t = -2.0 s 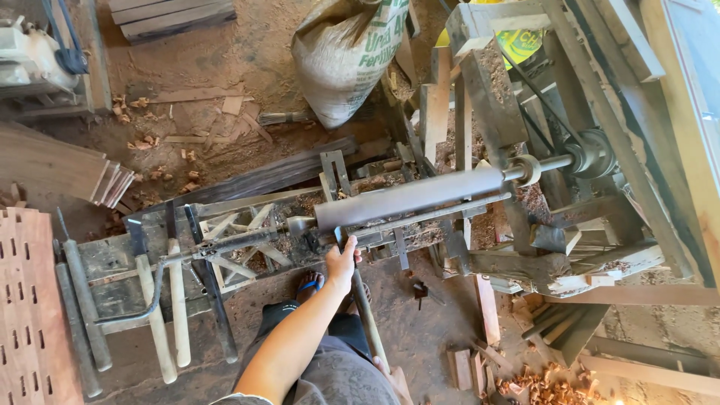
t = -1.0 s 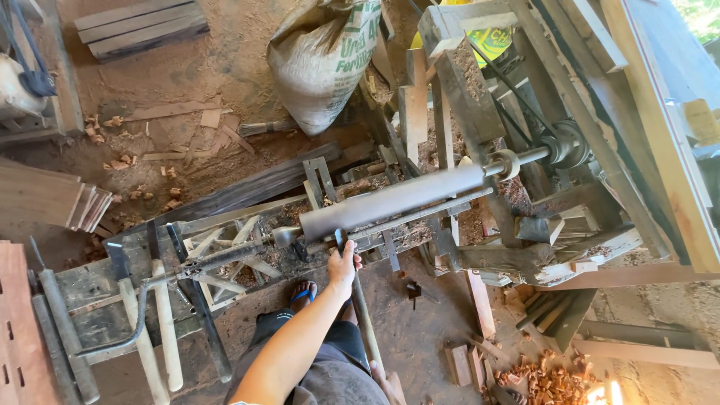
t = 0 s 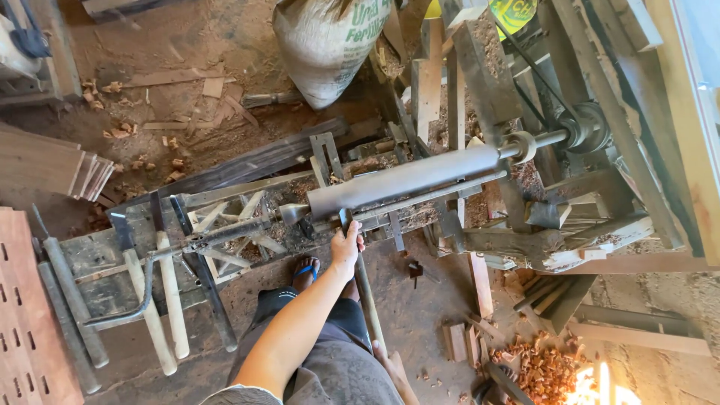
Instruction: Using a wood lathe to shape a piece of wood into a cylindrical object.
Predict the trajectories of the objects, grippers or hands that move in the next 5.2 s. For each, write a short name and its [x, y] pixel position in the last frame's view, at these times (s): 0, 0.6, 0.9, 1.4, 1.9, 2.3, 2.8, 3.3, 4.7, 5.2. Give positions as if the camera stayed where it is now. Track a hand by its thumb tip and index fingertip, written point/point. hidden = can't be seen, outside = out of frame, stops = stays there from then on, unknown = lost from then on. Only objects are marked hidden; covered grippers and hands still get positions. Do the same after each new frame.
long-handled woodturning gouge: [364, 288] [353, 292] [354, 290] [362, 287] [369, 286] [367, 285] [362, 287] [356, 290] [349, 291] [344, 292]
left hand: [355, 222]/[361, 228] [341, 229]/[345, 235] [343, 227]/[349, 233] [354, 222]/[360, 229] [365, 221]/[370, 227] [362, 221]/[367, 227] [356, 223]/[363, 228] [345, 227]/[352, 233] [334, 227]/[338, 238] [330, 229]/[335, 236]
right hand: [375, 342]/[374, 364] [370, 347]/[372, 369] [369, 345]/[370, 368] [372, 343]/[370, 365] [375, 343]/[372, 365] [375, 342]/[372, 364] [373, 345]/[372, 367] [367, 347]/[369, 370] [364, 348]/[364, 369] [361, 348]/[362, 368]

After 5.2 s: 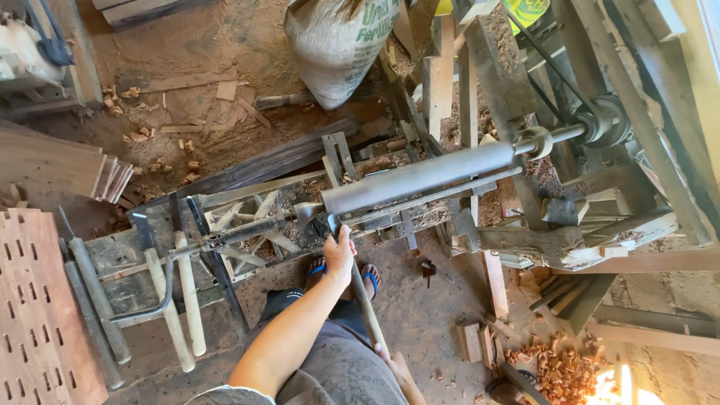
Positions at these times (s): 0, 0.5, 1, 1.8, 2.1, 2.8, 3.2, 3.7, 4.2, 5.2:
long-handled woodturning gouge: [359, 289] [357, 291] [362, 288] [377, 284] [381, 283] [385, 282] [382, 284] [376, 287] [368, 291] [360, 290]
left hand: [345, 226]/[350, 233] [342, 227]/[346, 233] [349, 226]/[353, 234] [364, 221]/[371, 227] [370, 219]/[376, 225] [378, 217]/[383, 223] [374, 219]/[380, 226] [366, 222]/[372, 228] [356, 224]/[363, 231] [341, 226]/[349, 232]
right hand: [377, 345]/[378, 365] [375, 346]/[378, 366] [378, 345]/[383, 368] [391, 340]/[391, 359] [394, 339]/[395, 360] [396, 339]/[394, 359] [395, 340]/[393, 363] [389, 343]/[390, 368] [384, 346]/[384, 370] [374, 350]/[383, 355]

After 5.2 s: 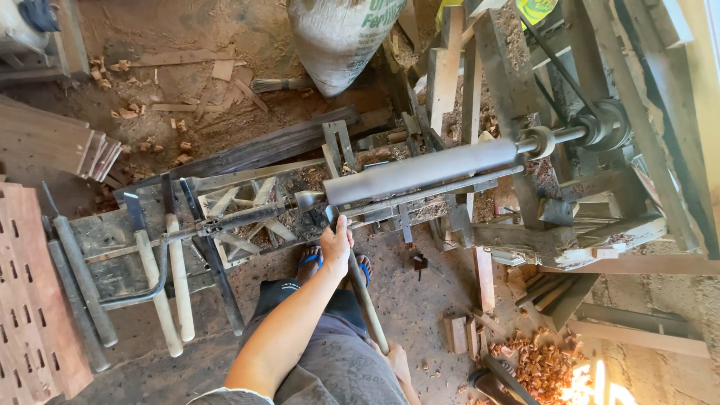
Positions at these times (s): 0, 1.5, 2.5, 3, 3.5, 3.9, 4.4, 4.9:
long-handled woodturning gouge: [358, 281] [370, 277] [377, 275] [373, 275] [367, 276] [362, 278] stops
left hand: [343, 216]/[350, 222] [359, 210]/[366, 220] [371, 208]/[378, 218] [363, 208]/[372, 218] [355, 210]/[366, 220] [348, 211]/[360, 221] [343, 212]/[355, 222] [341, 212]/[353, 222]
right hand: [369, 341]/[377, 346] [379, 331]/[385, 346] [378, 307]/[378, 320] [377, 305]/[379, 318] [372, 306]/[376, 319] [368, 308]/[372, 319] stops

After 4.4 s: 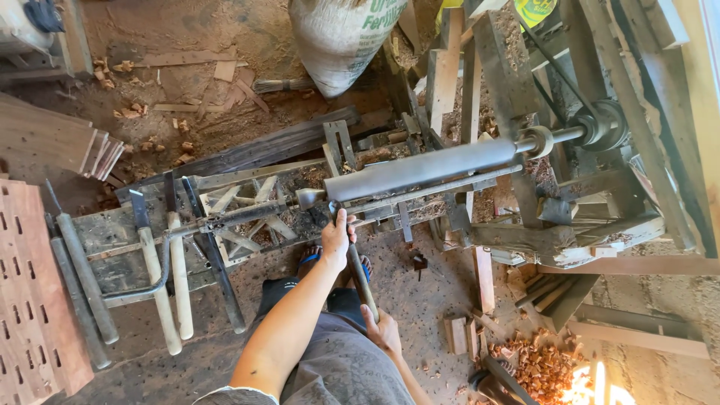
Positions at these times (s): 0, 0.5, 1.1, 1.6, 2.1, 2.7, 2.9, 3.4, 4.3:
long-handled woodturning gouge: [359, 277] [359, 277] [362, 276] [365, 276] [370, 273] [376, 271] stops
left hand: [343, 211]/[354, 220] [340, 210]/[352, 220] [344, 210]/[355, 220] [349, 208]/[360, 218] [357, 206]/[369, 218] [364, 205]/[375, 216] stops
right hand: [364, 306]/[369, 319] [364, 307]/[369, 319] [366, 306]/[372, 317] [370, 304]/[374, 313] [375, 302]/[380, 314] [380, 301]/[383, 314] stops

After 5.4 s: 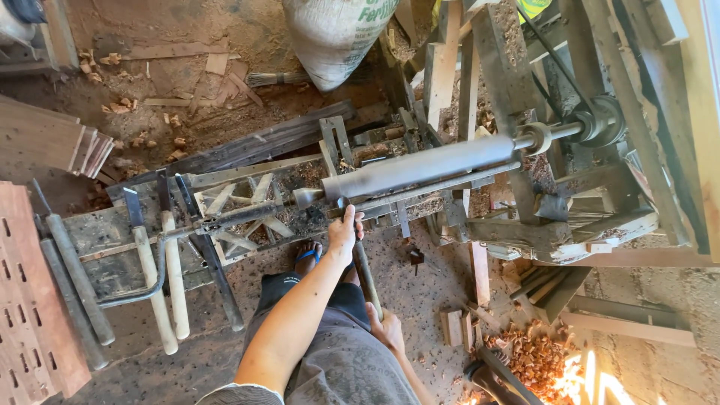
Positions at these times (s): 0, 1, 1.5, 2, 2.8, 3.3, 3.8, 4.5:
left hand: [351, 206]/[363, 216] [341, 208]/[355, 218] [337, 209]/[350, 219] [340, 208]/[353, 219] [347, 206]/[361, 217] [354, 204]/[367, 215] [359, 203]/[371, 214] [366, 202]/[377, 214]

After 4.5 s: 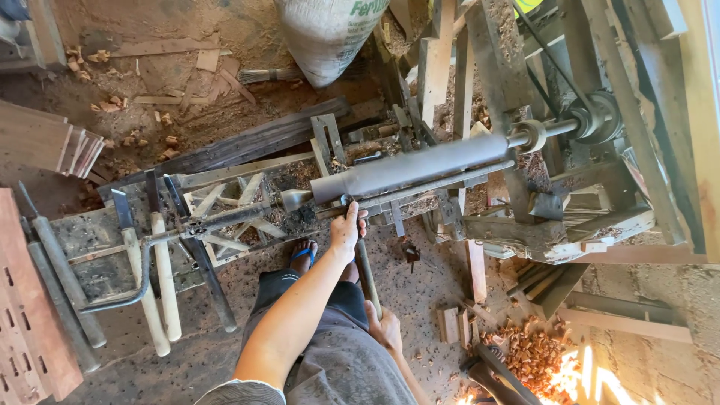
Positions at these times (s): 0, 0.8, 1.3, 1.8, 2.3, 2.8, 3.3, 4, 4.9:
long-handled woodturning gouge: [366, 271] [368, 272] [365, 271] [362, 273] [357, 275] [354, 276] [350, 277] stops
left hand: [355, 204]/[366, 215] [361, 203]/[371, 215] [359, 202]/[369, 215] [353, 204]/[364, 217] [346, 206]/[358, 218] [341, 207]/[353, 219] [337, 207]/[349, 219] [331, 209]/[343, 220] [329, 209]/[341, 221]
right hand: [368, 303]/[371, 315] [368, 302]/[371, 319] [368, 303]/[372, 321] [366, 305]/[369, 321] [360, 306]/[364, 321] stops

